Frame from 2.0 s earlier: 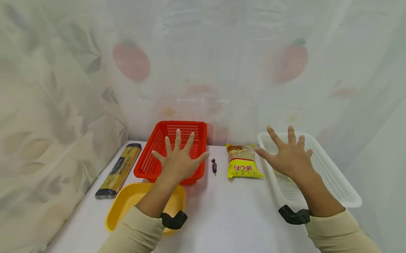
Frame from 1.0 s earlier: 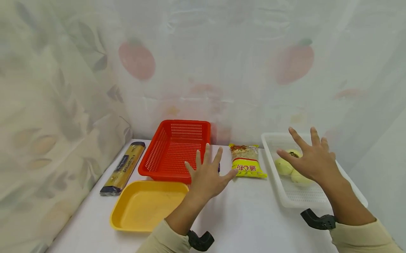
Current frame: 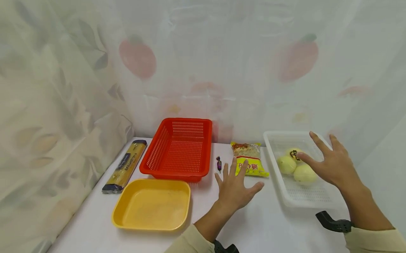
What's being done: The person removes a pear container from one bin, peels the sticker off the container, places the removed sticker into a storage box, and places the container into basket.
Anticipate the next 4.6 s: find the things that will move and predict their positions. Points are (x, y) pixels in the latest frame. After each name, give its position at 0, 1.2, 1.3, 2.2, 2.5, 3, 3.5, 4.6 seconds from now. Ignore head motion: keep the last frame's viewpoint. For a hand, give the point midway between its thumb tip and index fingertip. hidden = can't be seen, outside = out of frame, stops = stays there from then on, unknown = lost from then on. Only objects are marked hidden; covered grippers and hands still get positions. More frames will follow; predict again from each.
left hand: (251, 172) (279, 184) (281, 185) (292, 186) stops
right hand: (303, 144) (316, 151) stops

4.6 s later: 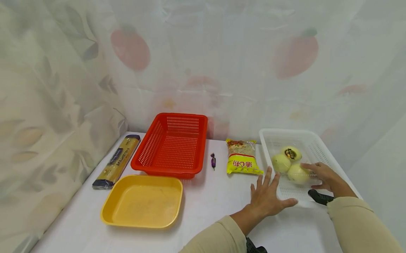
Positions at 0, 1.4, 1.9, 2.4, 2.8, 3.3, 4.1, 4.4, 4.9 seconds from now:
clear plastic container of pears: (291, 164) (298, 164) (302, 162) (306, 161) (309, 160) (311, 161) (304, 162) (300, 163) (288, 166)
round black and gold sticker: (290, 153) (296, 152) (301, 150) (305, 149) (309, 147) (311, 148) (303, 148) (299, 148) (287, 150)
right hand: (304, 167) (308, 165) (315, 162) (322, 162) (326, 163) (329, 165) (323, 166) (319, 169) (309, 172)

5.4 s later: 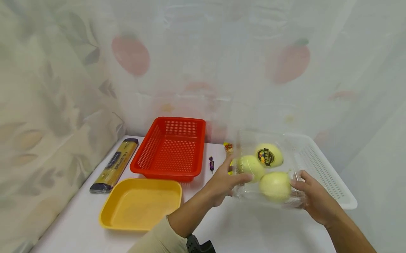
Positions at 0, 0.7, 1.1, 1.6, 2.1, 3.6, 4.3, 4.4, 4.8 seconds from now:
clear plastic container of pears: (266, 171) (242, 180) (236, 190) (232, 202) (231, 206) stops
round black and gold sticker: (266, 157) (242, 171) (237, 182) (233, 193) (231, 197) stops
left hand: (242, 163) (217, 179) (212, 190) (208, 201) (208, 208) (207, 211) stops
right hand: (287, 180) (263, 196) (255, 205) (248, 214) (247, 218) (252, 198) (236, 190) (233, 189) (225, 189)

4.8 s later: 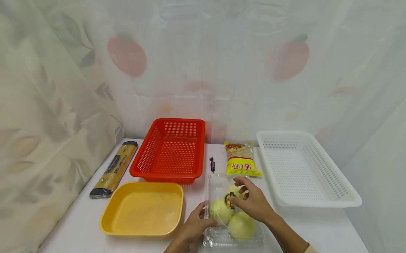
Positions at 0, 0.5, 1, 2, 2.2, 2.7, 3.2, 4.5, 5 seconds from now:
left hand: (209, 214) (210, 213) (209, 214) (209, 214) (209, 214) (209, 214) (209, 214) (191, 210) (177, 206)
right hand: (227, 190) (224, 194) (223, 194) (227, 196) (228, 195) (230, 194) (234, 195) stops

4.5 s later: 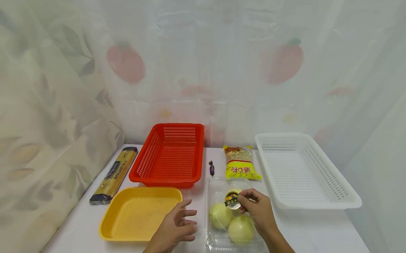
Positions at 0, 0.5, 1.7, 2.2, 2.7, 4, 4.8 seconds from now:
left hand: (190, 214) (175, 210) (137, 210) (124, 209) (107, 211) (109, 219) (112, 223)

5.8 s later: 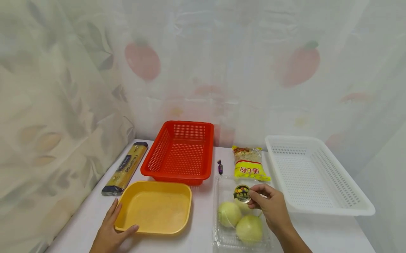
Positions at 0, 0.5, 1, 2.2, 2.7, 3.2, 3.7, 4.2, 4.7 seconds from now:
round black and gold sticker: (242, 194) (235, 189) (214, 183) (169, 182) (162, 190) (160, 197) (157, 203) (155, 208) (156, 211)
right hand: (245, 193) (238, 187) (217, 182) (170, 180) (163, 188) (161, 196) (158, 201) (157, 206) (157, 208)

